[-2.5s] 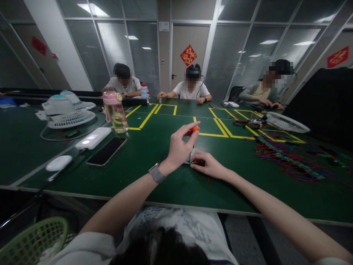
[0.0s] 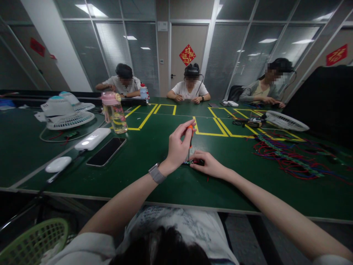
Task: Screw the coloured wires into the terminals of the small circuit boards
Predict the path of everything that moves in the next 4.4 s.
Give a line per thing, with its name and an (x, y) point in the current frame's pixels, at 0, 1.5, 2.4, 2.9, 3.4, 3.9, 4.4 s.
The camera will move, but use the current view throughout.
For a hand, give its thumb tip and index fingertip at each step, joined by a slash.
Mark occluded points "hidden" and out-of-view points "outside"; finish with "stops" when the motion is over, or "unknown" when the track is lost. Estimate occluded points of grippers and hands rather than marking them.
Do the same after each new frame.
orange-handled screwdriver: (191, 138) (192, 138) (191, 139) (188, 138) (187, 137) (182, 137) (191, 139)
left hand: (192, 129)/(197, 121) (193, 129)/(200, 123) (194, 131)/(198, 125) (194, 130)/(195, 124) (188, 128)/(190, 120) (182, 125)/(182, 118) (197, 139)/(198, 130)

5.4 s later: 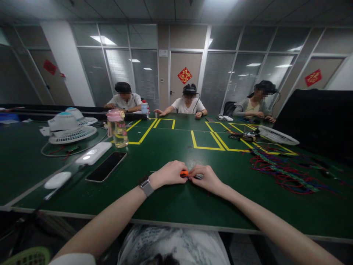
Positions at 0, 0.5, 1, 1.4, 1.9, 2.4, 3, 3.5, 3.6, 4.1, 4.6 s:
orange-handled screwdriver: (184, 174) (184, 174) (173, 155) (173, 154) (175, 158) (177, 161) stops
small circuit board with coloured wires: (190, 177) (190, 176) (190, 170) (186, 178) (252, 185) (289, 191) (297, 192) (292, 194) stops
left hand: (186, 179)/(185, 178) (186, 180)/(186, 178) (184, 157)/(182, 155) (182, 153)/(181, 154) (184, 157)/(183, 158) (186, 160)/(184, 161) stops
right hand: (191, 178)/(188, 181) (191, 177)/(189, 180) (193, 172)/(192, 174) (191, 177)/(189, 180) (259, 189)/(258, 189) (298, 194)/(297, 194) (305, 199)/(304, 196) (298, 201)/(299, 199) (299, 201)/(298, 200) (296, 199)/(294, 200) (290, 195)/(296, 198)

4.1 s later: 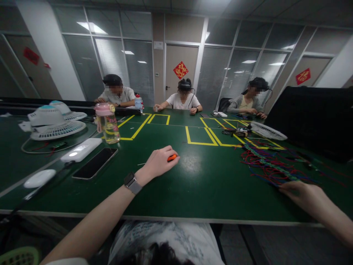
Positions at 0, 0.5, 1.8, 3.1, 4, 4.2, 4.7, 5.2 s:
small circuit board with coloured wires: (277, 187) (277, 187) (275, 184) (282, 194) (304, 187) (300, 183) stops
right hand: (281, 190)/(280, 191) (276, 186)/(281, 190) (278, 185)/(276, 184) (290, 197)/(282, 195) (313, 191)/(304, 189) (308, 189)/(302, 185) (306, 186)/(306, 180) (303, 186)/(303, 179)

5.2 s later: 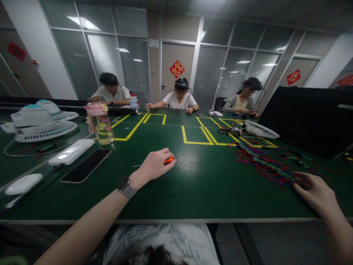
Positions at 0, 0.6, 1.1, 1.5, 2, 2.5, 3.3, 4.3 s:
small circuit board with coloured wires: (290, 180) (287, 178) hidden hidden hidden hidden hidden (283, 176)
small circuit board with coloured wires: hidden (239, 145) (239, 145) (238, 145) (235, 145) (232, 145) (230, 144) hidden
right hand: (294, 182)/(294, 176) (295, 179)/(292, 173) (253, 138)/(253, 136) (236, 141)/(237, 140) (232, 142)/(234, 144) (231, 143)/(233, 145) (229, 142)/(231, 144) unknown

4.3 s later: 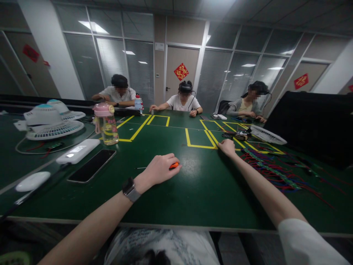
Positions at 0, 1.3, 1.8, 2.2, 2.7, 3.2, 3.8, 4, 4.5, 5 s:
orange-handled screwdriver: (173, 166) (173, 158) (175, 144) (176, 149) (177, 151) (178, 153) (187, 154) (186, 154) (183, 154) (182, 154)
small circuit board with coloured wires: hidden (187, 164) (178, 177) stops
left hand: (180, 166)/(178, 166) (182, 157)/(182, 159) (175, 126)/(176, 130) (174, 132)/(177, 138) (177, 134)/(179, 140) (178, 135)/(181, 140) (190, 144)/(197, 146) (192, 147)/(199, 144) (188, 145)/(194, 142) (187, 145)/(194, 142)

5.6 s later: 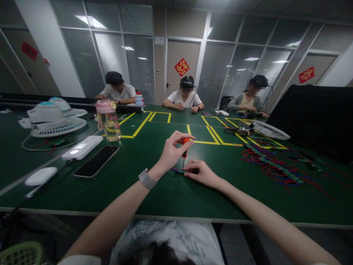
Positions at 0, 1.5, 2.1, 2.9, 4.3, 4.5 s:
left hand: (192, 141)/(195, 139) (187, 138)/(194, 135) (192, 141)/(193, 138) (185, 137)/(194, 134) (189, 140)/(193, 137) (185, 137)/(192, 132)
right hand: (184, 175)/(181, 172) (185, 175)/(182, 172) (185, 174)/(181, 172) (185, 172)/(187, 172) stops

